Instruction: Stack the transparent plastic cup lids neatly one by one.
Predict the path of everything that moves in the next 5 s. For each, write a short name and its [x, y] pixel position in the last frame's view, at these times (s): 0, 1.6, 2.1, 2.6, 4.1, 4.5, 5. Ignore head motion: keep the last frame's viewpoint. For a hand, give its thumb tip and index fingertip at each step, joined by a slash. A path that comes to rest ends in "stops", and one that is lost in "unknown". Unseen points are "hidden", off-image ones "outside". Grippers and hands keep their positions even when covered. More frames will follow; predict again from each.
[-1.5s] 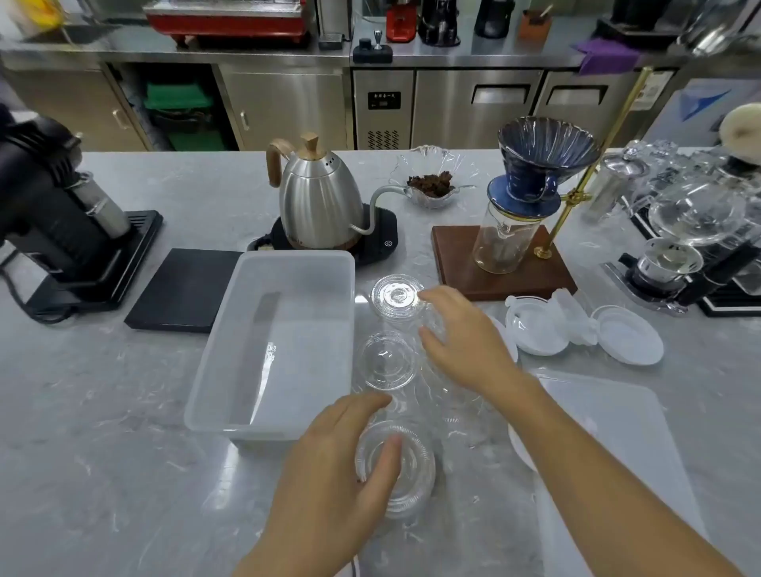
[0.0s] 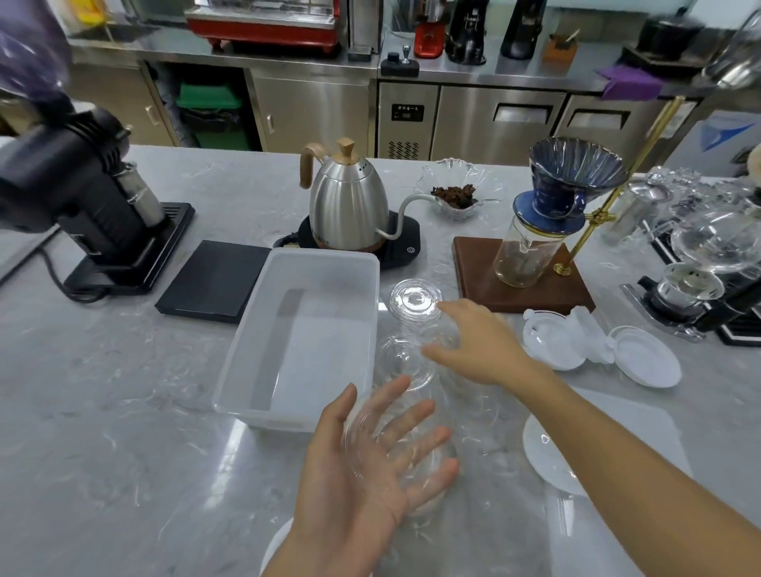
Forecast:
stack of transparent cup lids: [392, 446] hidden [386, 451] [388, 454] [399, 462] [404, 455] [397, 458]
transparent cup lid: hidden hidden hidden [467, 367] [437, 439] [415, 450] hidden

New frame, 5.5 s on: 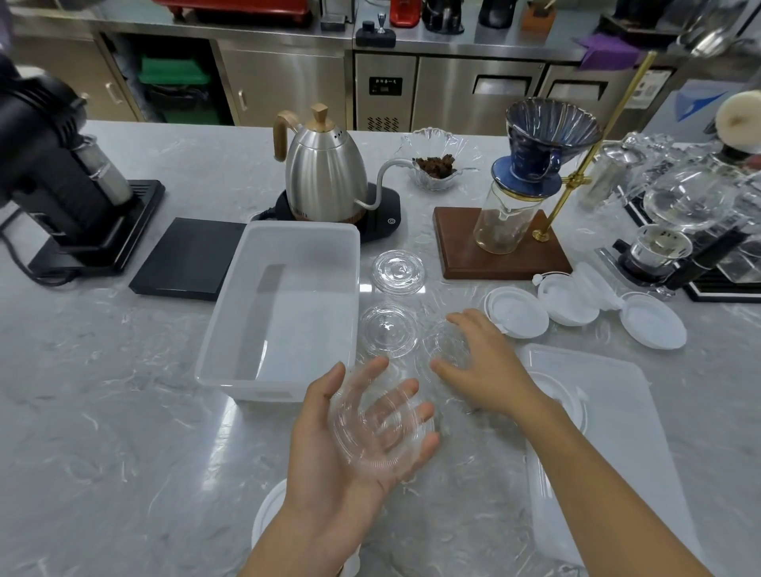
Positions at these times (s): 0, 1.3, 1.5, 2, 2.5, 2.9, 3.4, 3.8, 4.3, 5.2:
stack of transparent cup lids: [378, 422] [381, 420] [384, 418] [381, 423] [358, 430] [355, 436] [363, 432] [367, 428] [374, 418] [332, 424]
transparent cup lid: [452, 343] [430, 391] [396, 407] hidden hidden hidden hidden hidden hidden hidden
transparent cup lid: hidden hidden hidden [447, 363] [447, 363] [447, 366] [457, 350] [461, 341] [376, 419] hidden
left hand: [355, 361]/[404, 359] [361, 356]/[409, 360] [365, 355]/[416, 360] [356, 360]/[402, 350] [330, 366]/[383, 361] [328, 374]/[385, 364] [340, 370]/[394, 359] [345, 369]/[395, 363] [343, 365]/[394, 356] [300, 369]/[349, 351]
right hand: [431, 359]/[445, 316] [425, 435]/[451, 366] [411, 462]/[442, 401] [379, 480]/[388, 371] [436, 380]/[440, 335] [427, 399]/[431, 325] [429, 379]/[449, 301] [437, 373]/[462, 305] [373, 478]/[393, 437] [356, 350]/[381, 293]

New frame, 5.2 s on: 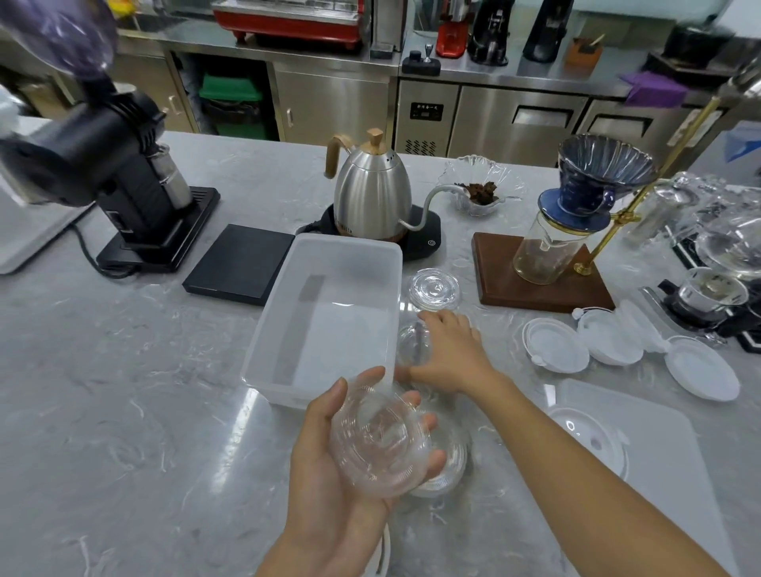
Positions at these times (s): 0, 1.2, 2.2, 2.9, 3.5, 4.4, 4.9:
stack of transparent cup lids: [379, 439] [403, 439] [402, 436] [374, 430] [398, 438] [409, 447] [412, 465]
transparent cup lid: [419, 344] [424, 433] hidden hidden hidden hidden hidden
transparent cup lid: [434, 289] [434, 289] [434, 289] [427, 284] [464, 326] [428, 446] hidden
left hand: [353, 380]/[398, 368] [430, 404]/[431, 372] [436, 439]/[418, 364] [389, 411]/[396, 357] [413, 415]/[414, 360] [433, 435]/[421, 369] [461, 452]/[435, 382]
right hand: [391, 367]/[418, 313] [416, 507]/[412, 357] [425, 440]/[414, 345] [411, 303]/[435, 268] [442, 358]/[456, 283] [425, 525]/[420, 385] [425, 554]/[414, 395]

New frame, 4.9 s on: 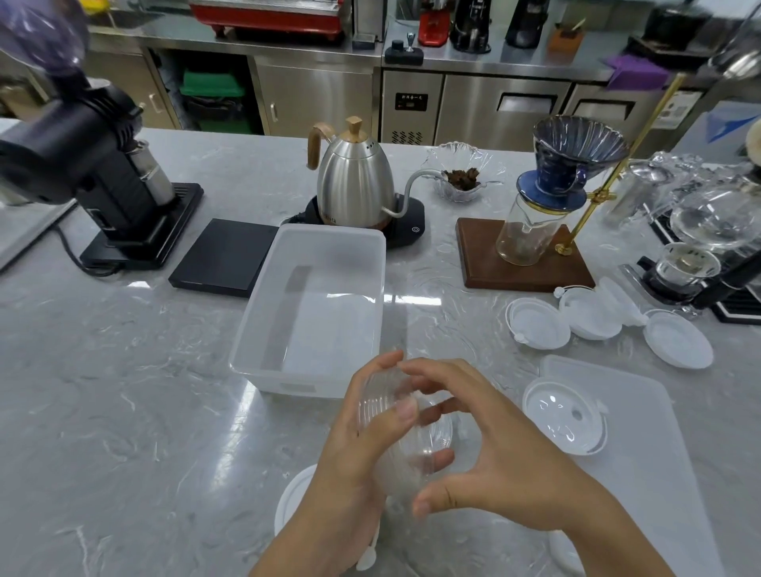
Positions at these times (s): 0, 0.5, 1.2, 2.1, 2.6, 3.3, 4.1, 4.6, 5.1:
stack of transparent cup lids: [392, 434] [393, 434] [326, 425] [317, 426] [346, 427] [363, 427] [389, 447] [378, 430] [380, 425]
short pile of transparent cup lids: [426, 431] [426, 431] [426, 431] [408, 420] [469, 402] [459, 412] [443, 449] [443, 396] [441, 402]
left hand: [434, 415]/[415, 358] [438, 431]/[414, 358] [334, 413]/[344, 345] [324, 407]/[335, 349] [358, 410]/[364, 350] [378, 410]/[381, 348] [407, 436]/[407, 380] [409, 420]/[392, 363] [413, 418]/[382, 356]
right hand: [407, 516]/[393, 369] [402, 522]/[396, 376] [391, 484]/[400, 359] [400, 465]/[394, 376] [462, 423]/[436, 356] [464, 402]/[419, 347] [441, 420]/[414, 414] [454, 376]/[459, 358] [412, 417]/[456, 401]

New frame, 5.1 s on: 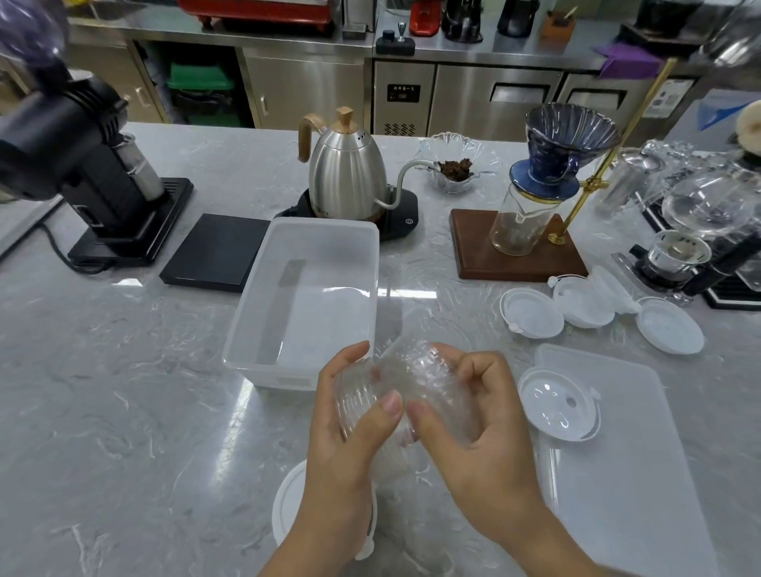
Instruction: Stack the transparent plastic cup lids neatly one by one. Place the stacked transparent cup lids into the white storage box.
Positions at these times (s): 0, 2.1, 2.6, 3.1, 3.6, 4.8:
stack of transparent cup lids: [375, 416] [347, 383] [334, 359] [311, 270] [308, 265] [304, 268]
left hand: [407, 408]/[376, 347] [343, 375]/[338, 339] [311, 375]/[311, 344] [285, 263]/[284, 257] [293, 266]/[298, 269] [282, 267]/[286, 270]
right hand: [406, 407]/[450, 390] [349, 423]/[365, 322] [331, 370]/[341, 312] [301, 271]/[315, 255] [287, 252]/[317, 259] [310, 238]/[327, 247]

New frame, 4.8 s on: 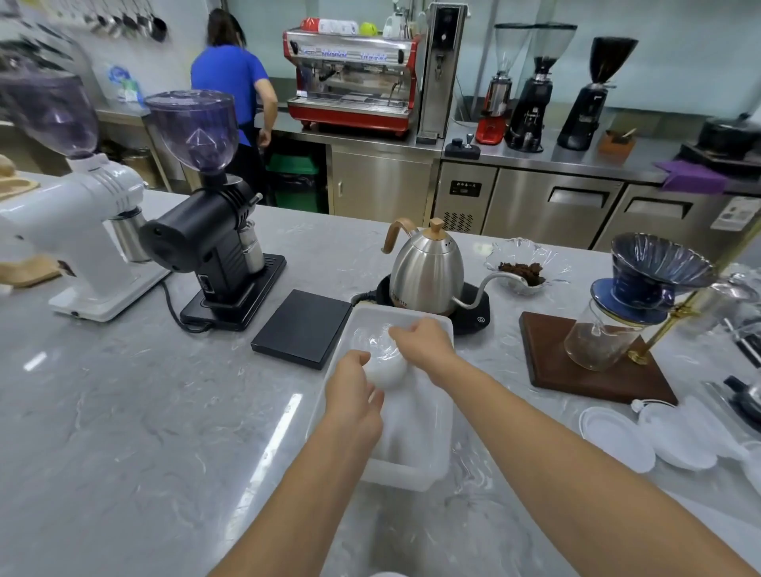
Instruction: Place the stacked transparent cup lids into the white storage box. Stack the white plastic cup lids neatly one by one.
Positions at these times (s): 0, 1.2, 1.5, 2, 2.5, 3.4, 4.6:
white plastic cup lid: [659, 556] [659, 556] [659, 556] [659, 556] [655, 560] [593, 516] [586, 510]
white plastic cup lid: [617, 439] [617, 439] [617, 439] [617, 439] [617, 439] [617, 439] [605, 511]
left hand: [371, 357]/[371, 359] outside outside [510, 535]/outside [622, 531]/[615, 521] [582, 462]/[617, 482] [654, 558]/[572, 438]
right hand: [394, 329]/[410, 340] outside/[440, 574] outside outside/[612, 571] [712, 569]/[713, 543] [647, 469]/[635, 451] [628, 479]/[607, 503]

